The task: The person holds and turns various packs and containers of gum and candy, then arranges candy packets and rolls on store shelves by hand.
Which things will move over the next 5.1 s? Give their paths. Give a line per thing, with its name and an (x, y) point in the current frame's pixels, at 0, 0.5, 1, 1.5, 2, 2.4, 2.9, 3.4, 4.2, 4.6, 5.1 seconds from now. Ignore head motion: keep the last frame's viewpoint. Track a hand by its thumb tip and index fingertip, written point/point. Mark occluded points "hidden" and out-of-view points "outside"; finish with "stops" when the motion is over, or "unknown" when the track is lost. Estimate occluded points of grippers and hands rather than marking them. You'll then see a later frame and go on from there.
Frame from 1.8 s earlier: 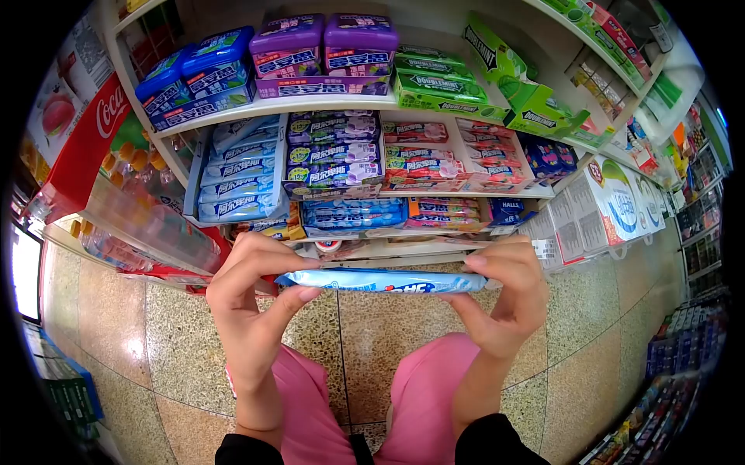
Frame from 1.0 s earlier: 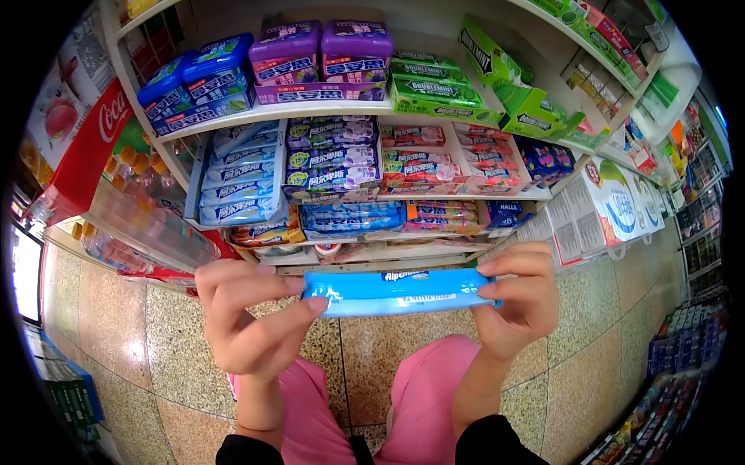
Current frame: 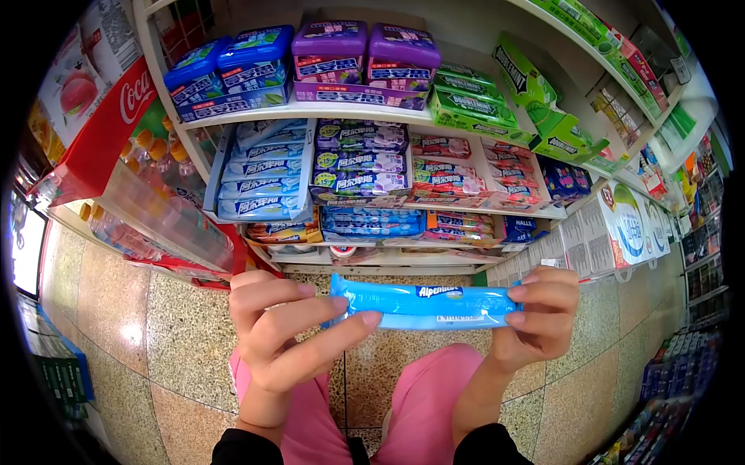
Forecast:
light blue Alpenliebe candy pack: (424, 305) (418, 297) (416, 300) (405, 291) (386, 277) (360, 283) (268, 216) (246, 189) stops
left hand: (358, 322)/(378, 316) (357, 316)/(375, 307) (352, 318)/(369, 314) (338, 288)/(304, 263) (323, 265)/(301, 240) (306, 269)/(289, 243) (224, 239)/(213, 214) (220, 254)/(205, 222) (289, 259)/(275, 213) (306, 247)/(283, 206) (291, 239)/(271, 211)
right hand: (489, 303)/(508, 318) (474, 304)/(472, 300) (478, 301)/(490, 310) (457, 308)/(496, 288) (436, 307)/(462, 261) (412, 314)/(421, 272) (342, 252)/(344, 208) (289, 203)/(291, 170) (303, 200)/(306, 165) (303, 199)/(305, 167) (304, 188)/(305, 169)

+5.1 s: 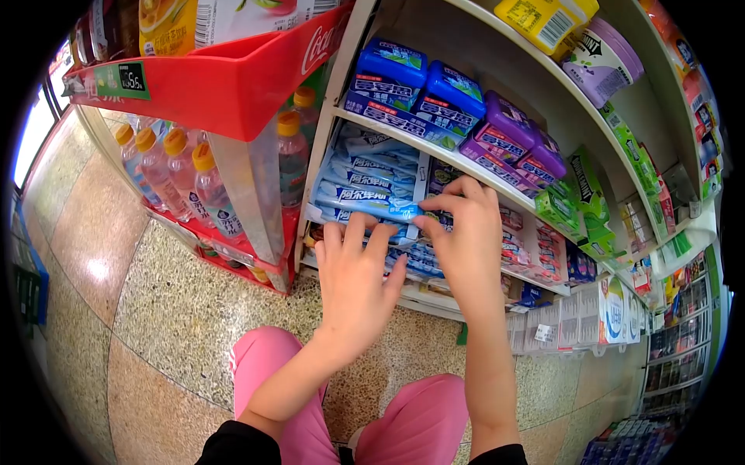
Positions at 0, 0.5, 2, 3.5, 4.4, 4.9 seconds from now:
light blue Alpenliebe candy pack: (374, 145) (374, 145) (374, 145) (346, 162) (352, 178) (363, 184)
left hand: (396, 263)/(389, 232) (399, 266)/(395, 236) (359, 253)/(349, 222) (358, 240)/(342, 200) (367, 240)/(345, 196) (362, 245)/(353, 217)
right hand: (422, 222)/(429, 206) (415, 226)/(416, 217) (380, 184)/(387, 161) (338, 167)/(343, 144) (343, 185)/(339, 159) (374, 199)/(372, 172)

